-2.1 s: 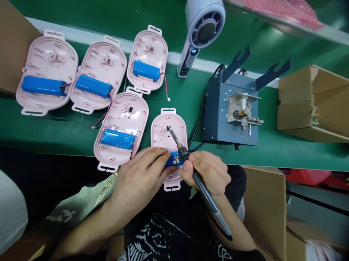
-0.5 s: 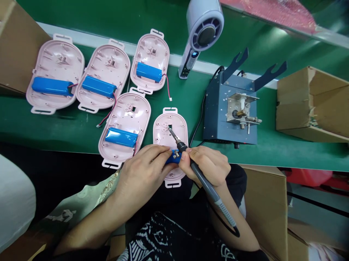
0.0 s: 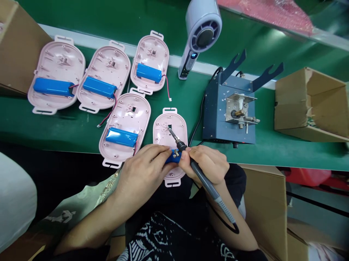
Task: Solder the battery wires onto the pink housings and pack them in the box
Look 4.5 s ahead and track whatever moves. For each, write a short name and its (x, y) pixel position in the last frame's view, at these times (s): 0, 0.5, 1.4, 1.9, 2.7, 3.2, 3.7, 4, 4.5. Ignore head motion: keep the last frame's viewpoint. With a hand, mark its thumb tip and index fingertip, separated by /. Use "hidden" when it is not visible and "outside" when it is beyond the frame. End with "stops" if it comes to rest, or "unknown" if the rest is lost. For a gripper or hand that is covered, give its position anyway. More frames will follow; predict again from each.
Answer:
grey soldering iron: (200, 174) (200, 174) (169, 169) (164, 166) (163, 164) (164, 163) (164, 163) (165, 162) (179, 169)
pink housing with blue battery: (171, 146) (171, 146) (171, 130) stops
pink housing with blue battery: (125, 129) (125, 129) (137, 139) (136, 141) stops
left hand: (173, 163)/(172, 154) (172, 163)/(170, 154) (144, 160)/(138, 143) stops
right hand: (184, 151)/(186, 158) (184, 152)/(187, 160) (152, 147)/(156, 152) (148, 145)/(151, 148) (147, 144)/(150, 147) (148, 143)/(150, 145) (148, 143)/(150, 145) (148, 142)/(151, 144) (153, 136)/(157, 138)

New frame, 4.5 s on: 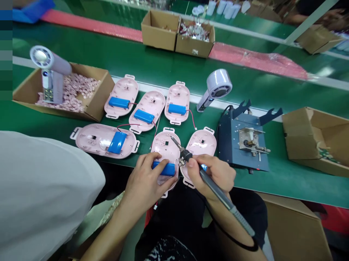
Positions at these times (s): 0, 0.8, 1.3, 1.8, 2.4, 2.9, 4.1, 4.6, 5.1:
grey soldering iron: (210, 183) (171, 111) (169, 112) (168, 112) (168, 113) (168, 112) (191, 108) stops
left hand: (172, 176)/(168, 161) (156, 118)/(153, 114) (156, 119)/(153, 114) (157, 119)/(154, 115) (157, 119)/(154, 116) (157, 119)/(154, 115) (176, 115)/(176, 106) stops
right hand: (189, 156)/(191, 157) (158, 100)/(162, 106) (158, 103)/(162, 108) (158, 104)/(161, 108) (158, 104)/(160, 108) (158, 103)/(161, 108) (183, 96)/(184, 101) stops

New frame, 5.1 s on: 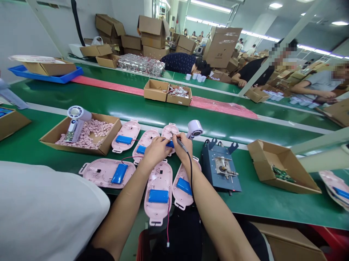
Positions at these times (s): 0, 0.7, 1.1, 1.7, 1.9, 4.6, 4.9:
grey soldering iron: (180, 143) (180, 143) (193, 148) (233, 154) (235, 157) hidden hidden
pink housing with blue battery: (185, 183) (185, 183) (185, 183) (185, 183) (185, 183) (314, 255) (294, 259)
pink housing with blue battery: (159, 191) (159, 191) (159, 191) (159, 191) (158, 189) (285, 244) (285, 257)
left hand: (169, 149)/(170, 141) (170, 149)/(170, 141) (169, 149)/(169, 142) (169, 180)/(168, 165) (163, 215)/(166, 195) outside outside
right hand: (174, 136)/(175, 138) (174, 136)/(175, 139) (186, 139)/(187, 139) (242, 164)/(231, 153) (244, 166)/(231, 152) outside outside

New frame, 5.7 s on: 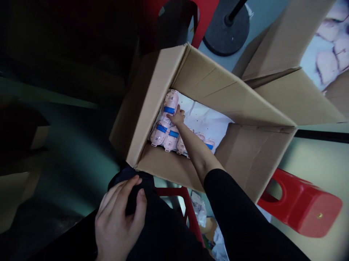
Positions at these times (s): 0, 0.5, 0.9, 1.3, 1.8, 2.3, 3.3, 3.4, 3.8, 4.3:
pink housing with blue battery: (171, 104) (174, 107) (184, 110) (184, 110) (183, 111) (169, 115) hidden hidden hidden hidden
left hand: (139, 190)/(138, 180) (137, 190)/(139, 180) (134, 191)/(131, 178) (132, 190)/(129, 176) (135, 190)/(132, 176) (134, 190)/(133, 179) (140, 224)/(138, 206) (149, 258)/(138, 234) unknown
right hand: (169, 114)/(178, 106) (173, 114)/(174, 109) (170, 113)/(168, 106) (168, 112)/(166, 110) (179, 116)/(179, 111) (177, 117)/(176, 119) unknown

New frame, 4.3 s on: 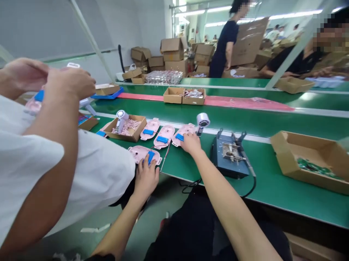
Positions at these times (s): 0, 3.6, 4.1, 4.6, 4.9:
grey soldering iron: (244, 157) (241, 145) (243, 156) (216, 184) (217, 188)
pink housing with blue battery: (184, 135) (181, 179) (183, 177) (185, 175) (186, 177)
left hand: (155, 168)/(154, 161) (180, 198)/(180, 194) unknown
right hand: (183, 141)/(183, 137) (241, 150)/(244, 151) (255, 165)/(243, 157) (214, 183)/(213, 177) (214, 183)/(211, 175)

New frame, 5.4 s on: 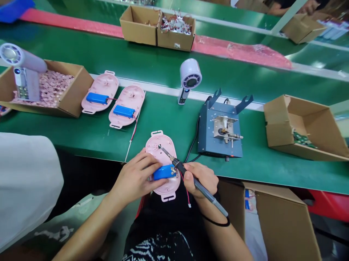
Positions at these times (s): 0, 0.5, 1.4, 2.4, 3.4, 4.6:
grey soldering iron: (193, 180) (190, 180) (189, 179) (203, 182) (160, 162) (169, 162)
pink housing with blue battery: (163, 165) (163, 165) (163, 165) (167, 149) (166, 138) (166, 138)
pink housing with blue battery: (127, 106) (127, 106) (127, 106) (127, 106) (130, 148) (126, 141)
pink housing with blue battery: (100, 93) (100, 93) (100, 93) (100, 93) (100, 93) (106, 136)
left hand: (166, 178)/(164, 167) (168, 178)/(163, 168) (168, 178)/(163, 168) (171, 162)/(167, 150) (144, 159)/(138, 149) (120, 136)/(111, 126)
right hand: (188, 170)/(185, 169) (184, 170)/(180, 170) (183, 169)/(179, 168) (204, 178)/(200, 169) (152, 153)/(152, 151) (154, 147)/(153, 143)

